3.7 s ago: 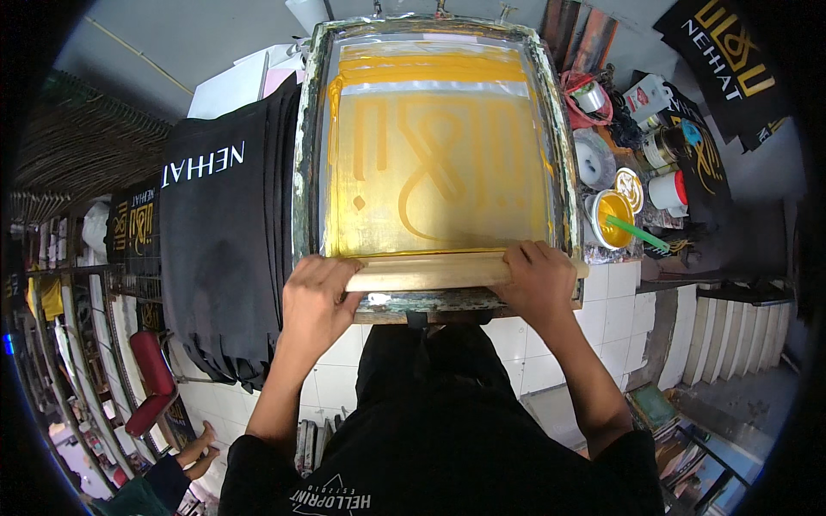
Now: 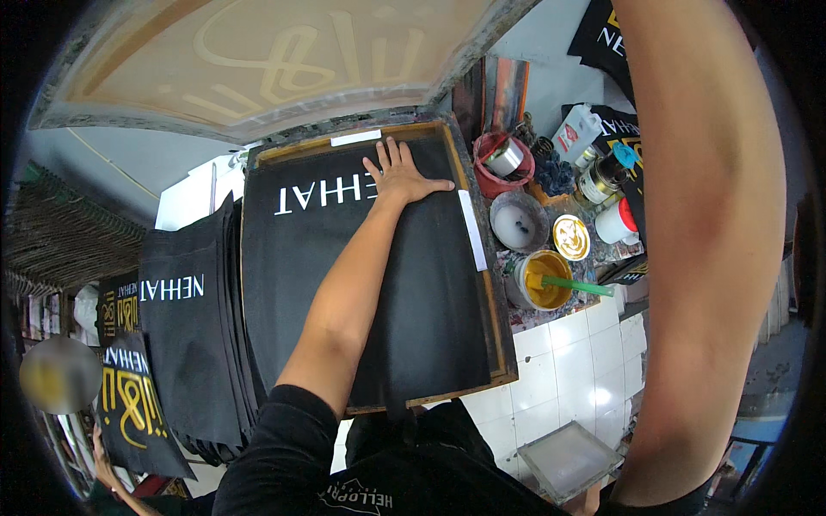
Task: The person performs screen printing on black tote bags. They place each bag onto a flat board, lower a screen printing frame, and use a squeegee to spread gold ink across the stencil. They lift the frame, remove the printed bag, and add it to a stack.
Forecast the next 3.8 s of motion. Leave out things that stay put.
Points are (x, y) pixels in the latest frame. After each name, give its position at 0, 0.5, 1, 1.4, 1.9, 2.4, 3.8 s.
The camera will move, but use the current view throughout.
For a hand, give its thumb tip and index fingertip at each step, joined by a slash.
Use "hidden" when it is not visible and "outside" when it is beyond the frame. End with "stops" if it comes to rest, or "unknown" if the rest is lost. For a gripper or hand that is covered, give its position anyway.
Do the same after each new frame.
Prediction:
screen printing frame: hidden hidden (285, 66) (335, 272) (347, 264) (352, 261) (348, 275)
wooden squeegee: hidden hidden hidden (343, 342) (365, 374) (338, 177) (355, 352)
left hand: (450, 191)/(401, 143) (451, 182)/(397, 139) (404, 141)/(377, 115) (317, 405)/(336, 405) (344, 407)/(357, 401) (340, 412)/(362, 401) (290, 369)/(285, 352)

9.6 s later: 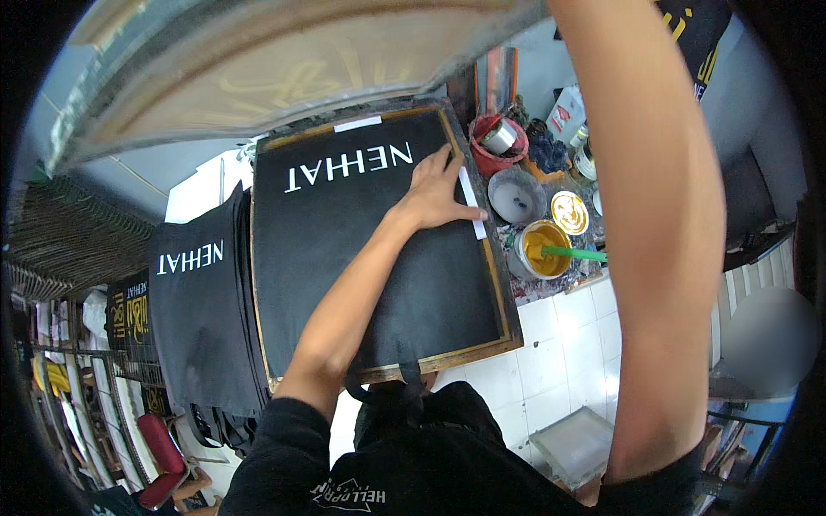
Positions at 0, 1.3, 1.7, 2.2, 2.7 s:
screen printing frame: (290, 62) (374, 234) (371, 238) stops
wooden squeegee: hidden (357, 231) (343, 130) (342, 148) (345, 211)
left hand: (479, 214)/(455, 153) (349, 384)/(363, 377) (336, 386)/(359, 377) (285, 172)/(280, 159) (287, 234)/(282, 221)
right hand: outside (395, 234)/(400, 216) (371, 134)/(380, 109) (358, 162)/(388, 136) (372, 221)/(403, 193)

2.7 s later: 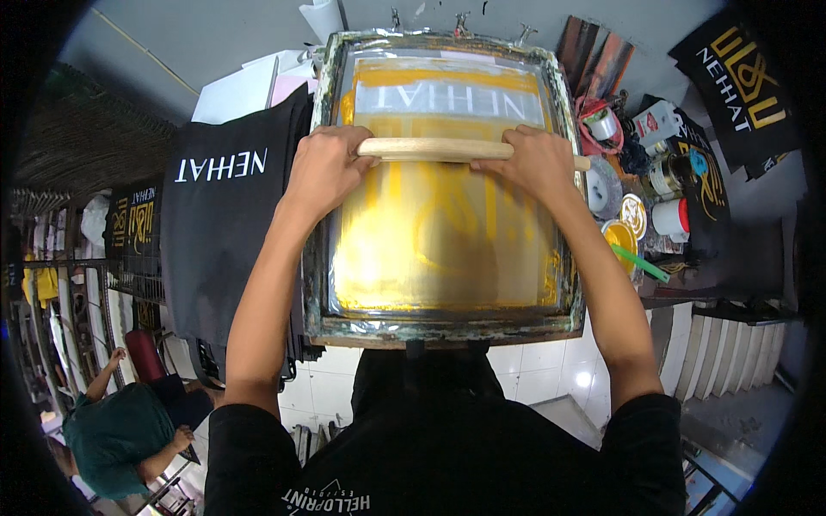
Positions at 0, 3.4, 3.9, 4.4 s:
screen printing frame: (444, 187) hidden hidden outside
black NEHHAT tote bag: (219, 232) (434, 205) (447, 195) (474, 197)
left hand: (373, 160)/(369, 142) (542, 145)/(502, 88) (545, 132)/(495, 73) (555, 83)/(516, 49)

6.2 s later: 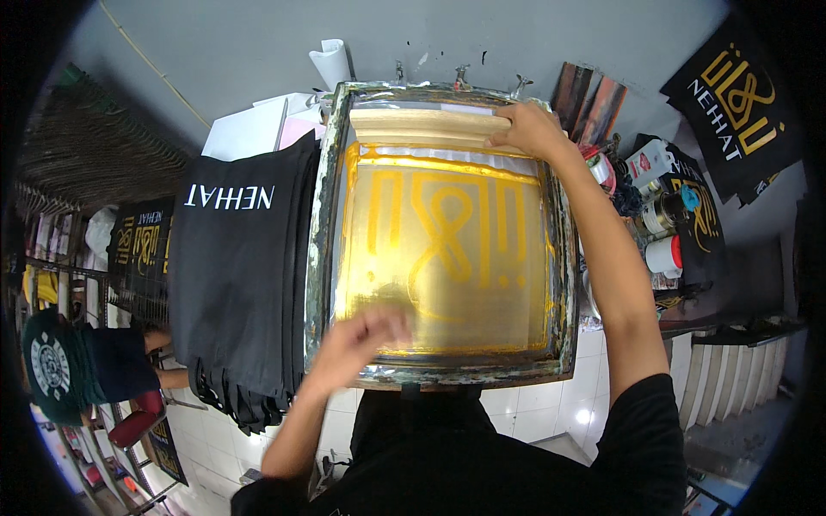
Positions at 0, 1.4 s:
wooden squeegee: (452, 128) (438, 352)
left hand: (393, 323)/(401, 313) (367, 376)/(342, 328)
right hand: (485, 144)/(496, 120) (496, 356)/(503, 345)

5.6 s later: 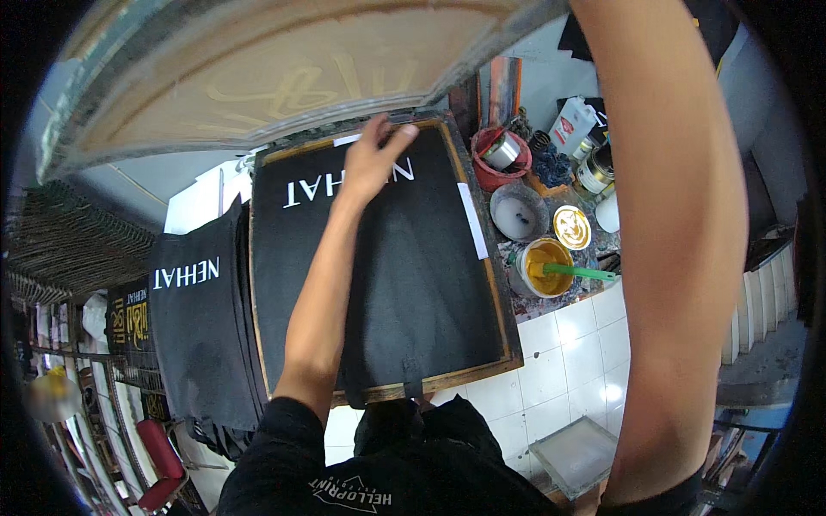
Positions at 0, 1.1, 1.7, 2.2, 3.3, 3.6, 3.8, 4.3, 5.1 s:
screen printing frame: (290, 75) (331, 259) (331, 258) (325, 262) (346, 261) (338, 265) (334, 269) (312, 283) (320, 281)
wooden squeegee: hidden (334, 144) (320, 145) (305, 200) (344, 184) (340, 151) (351, 160) (416, 234) (349, 276)
left hand: (411, 136)/(383, 117) (246, 361)/(239, 349) (234, 366)/(247, 355) (225, 369)/(242, 353) (219, 373)/(237, 354) (222, 369)/(238, 352) (226, 364)/(240, 349) (244, 358)/(242, 340) (240, 357)/(239, 340)
right hand: outside (370, 157)/(386, 136) (316, 156)/(345, 128) (312, 206)/(325, 172) (366, 179)/(358, 163) (342, 161)/(363, 137) (350, 173)/(374, 154) (415, 251)/(454, 248) (366, 297)/(377, 286)

